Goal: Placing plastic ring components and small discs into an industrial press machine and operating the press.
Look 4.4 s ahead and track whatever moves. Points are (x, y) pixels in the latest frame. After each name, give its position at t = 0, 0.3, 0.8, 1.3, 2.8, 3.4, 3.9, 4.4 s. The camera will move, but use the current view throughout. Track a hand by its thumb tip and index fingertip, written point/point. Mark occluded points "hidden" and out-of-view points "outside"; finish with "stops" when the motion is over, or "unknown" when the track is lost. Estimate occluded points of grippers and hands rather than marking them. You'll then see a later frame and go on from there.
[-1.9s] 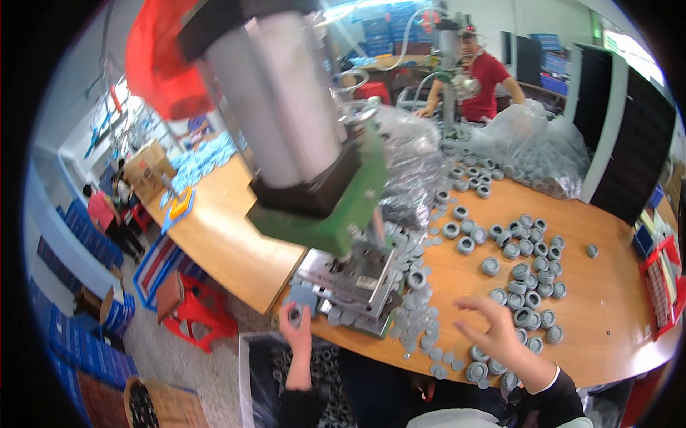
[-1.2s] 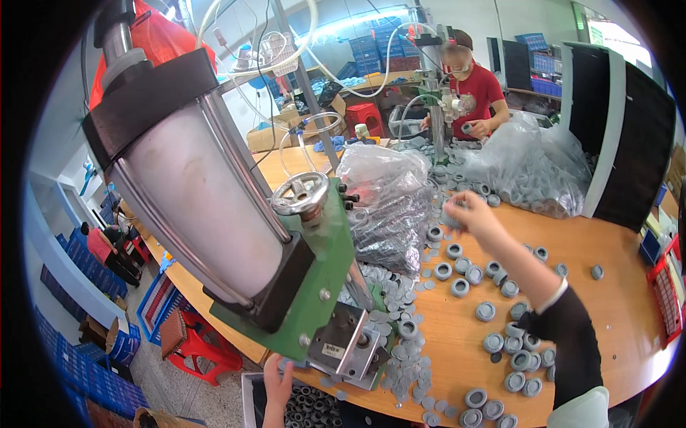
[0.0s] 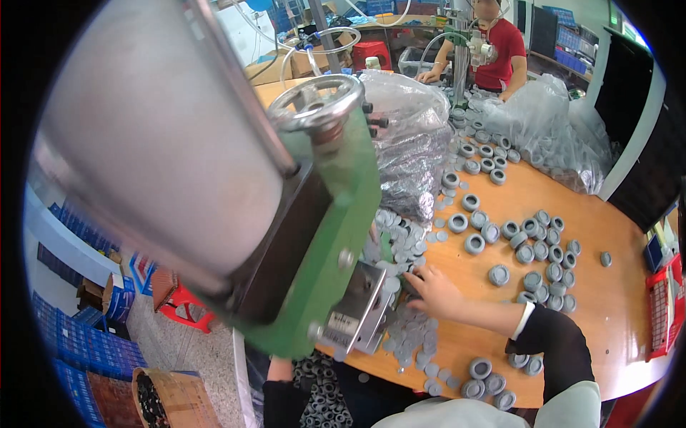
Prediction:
gray plastic ring: (411, 282) (423, 282) (428, 321) (333, 316) (325, 310) hidden hidden hidden
gray plastic ring: (498, 275) (498, 275) (498, 275) (498, 275) (429, 326) (328, 315) (323, 317) (318, 319)
left hand: (312, 308)/(307, 295) (301, 298)/(287, 282) (358, 293)/(335, 273) (286, 353)/(257, 351) (348, 299)/(323, 285) (288, 311)/(266, 298) (296, 299)/(293, 286) (336, 306)/(318, 284)
right hand: (413, 304)/(410, 279) (425, 296)/(416, 278) (423, 334)/(434, 295) (329, 321)/(335, 300) (420, 349)/(431, 309) (324, 322)/(327, 306) (478, 322)/(492, 293) (483, 316)/(497, 291)

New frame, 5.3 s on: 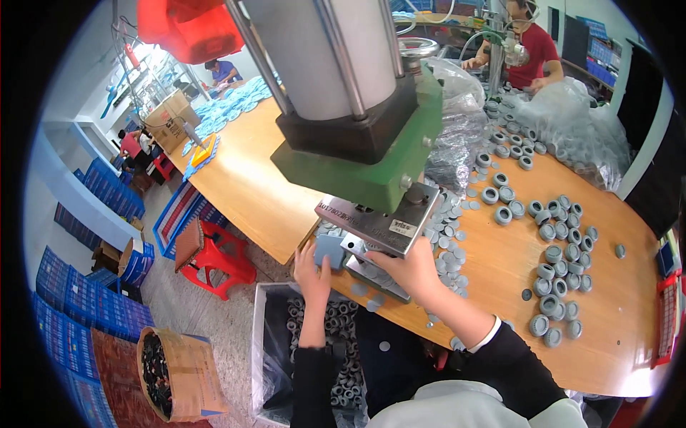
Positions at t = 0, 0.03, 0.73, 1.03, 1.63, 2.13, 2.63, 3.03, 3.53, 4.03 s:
gray plastic ring: (546, 272) (546, 272) (547, 263) (523, 249) (375, 246) (381, 244) hidden hidden hidden hidden
gray plastic ring: (542, 287) (542, 287) (542, 287) (542, 287) (542, 287) (542, 287) (534, 270) (496, 263) (376, 241) (373, 238)
left hand: (324, 265)/(310, 255) (330, 259)/(319, 247) (334, 247)/(325, 231) (396, 226)/(378, 208) (308, 306)/(281, 308) (344, 246)/(337, 232) (342, 251)/(331, 235) (401, 229)/(381, 211) (319, 296)/(290, 292) (342, 246)/(340, 234)
right hand: (376, 255)/(381, 237) (375, 261)/(380, 239) (534, 268)/(548, 254) (518, 265)/(523, 251) (386, 260)/(396, 235) (418, 274)/(430, 236) (527, 279)/(536, 257) (489, 280)/(502, 248) (389, 260)/(392, 238) (379, 250)/(380, 232)

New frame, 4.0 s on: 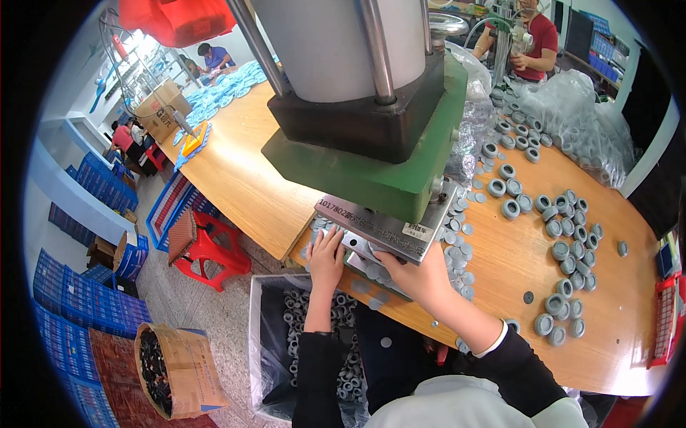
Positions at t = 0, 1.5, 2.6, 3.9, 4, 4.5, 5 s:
gray plastic ring: (560, 251) (561, 252) (381, 251) (381, 251) (381, 251) (372, 259) (362, 266)
gray plastic ring: (511, 326) (511, 326) (511, 326) (511, 326) (507, 327) (500, 320) (454, 289)
left hand: (340, 245)/(337, 232) (395, 234)/(377, 219) (346, 245)/(343, 228) (336, 247)/(330, 230) (339, 254)/(326, 232) (405, 227)/(374, 203) (381, 256)/(356, 244)
right hand: (383, 255)/(384, 235) (553, 261)/(565, 247) (405, 292)/(414, 245) (474, 344)/(483, 325) (500, 328)/(515, 307) (495, 331)/(505, 307) (452, 306)/(462, 268)

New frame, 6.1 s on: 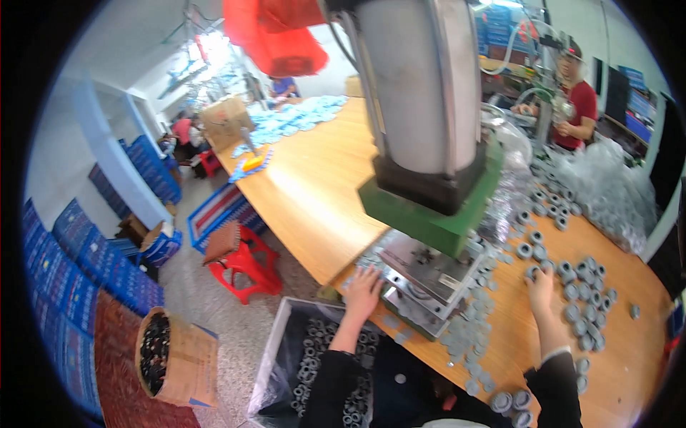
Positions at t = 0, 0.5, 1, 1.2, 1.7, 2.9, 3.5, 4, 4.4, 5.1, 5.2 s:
gray plastic ring: hidden (418, 284) (318, 329) hidden hidden hidden hidden hidden hidden hidden hidden
gray plastic ring: (533, 274) (504, 306) (414, 288) (415, 288) (414, 289) hidden hidden hidden hidden hidden hidden
gray plastic ring: (524, 250) (524, 250) (524, 250) (524, 250) (524, 250) (524, 250) (517, 243) (454, 311) (414, 287) (397, 288) (386, 295)
left hand: (381, 284)/(377, 271) (436, 283)/(422, 269) (328, 318)/(302, 314) (350, 297)/(336, 284) (375, 284)/(372, 271) (423, 279)/(409, 265) (320, 370)/(296, 363) (372, 286)/(367, 274) (378, 283)/(373, 271) (410, 288)/(388, 259) (418, 279)/(404, 253)
right hand: (527, 281)/(534, 277) (494, 323)/(511, 294) (415, 302)/(427, 280) (415, 292)/(421, 276) (409, 319)/(434, 280) (563, 380)/(560, 378) (514, 252)/(520, 240) (446, 331)/(463, 299) (410, 300)/(426, 278) (534, 274)/(546, 259) (526, 275)/(538, 260)

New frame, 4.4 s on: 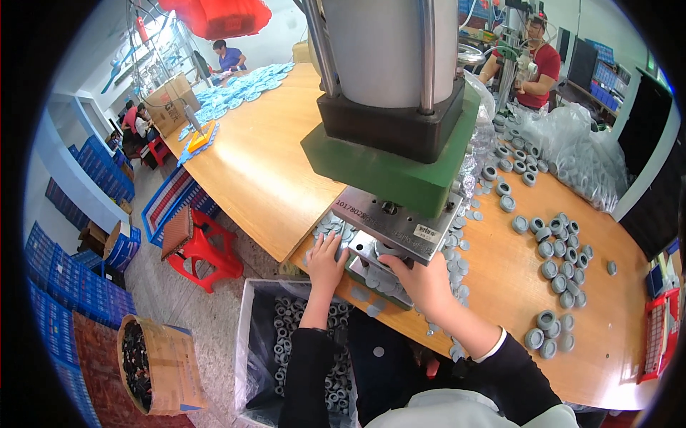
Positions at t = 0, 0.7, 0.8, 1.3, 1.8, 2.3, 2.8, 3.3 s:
gray plastic ring: (388, 253) (365, 256) (355, 264) (314, 298) hidden hidden hidden hidden
gray plastic ring: (520, 224) (518, 222) (507, 226) (460, 272) (384, 256) (354, 277) (330, 293) (311, 305)
gray plastic ring: (549, 270) (549, 270) (549, 270) (549, 270) (549, 270) (548, 263) (530, 263) (399, 256)
left hand: (346, 251)/(339, 238) (382, 254)/(355, 223) (390, 244)/(372, 216) (334, 289)/(302, 285) (332, 257)/(322, 243) (330, 253)/(326, 241) (406, 238)/(391, 218) (322, 299)/(298, 294)
right hand: (385, 268)/(399, 242) (508, 233)/(521, 218) (501, 234)/(512, 219) (458, 289)/(460, 256) (385, 264)/(396, 245) (531, 264)/(548, 255) (523, 272)/(531, 252) (394, 270)/(412, 241)

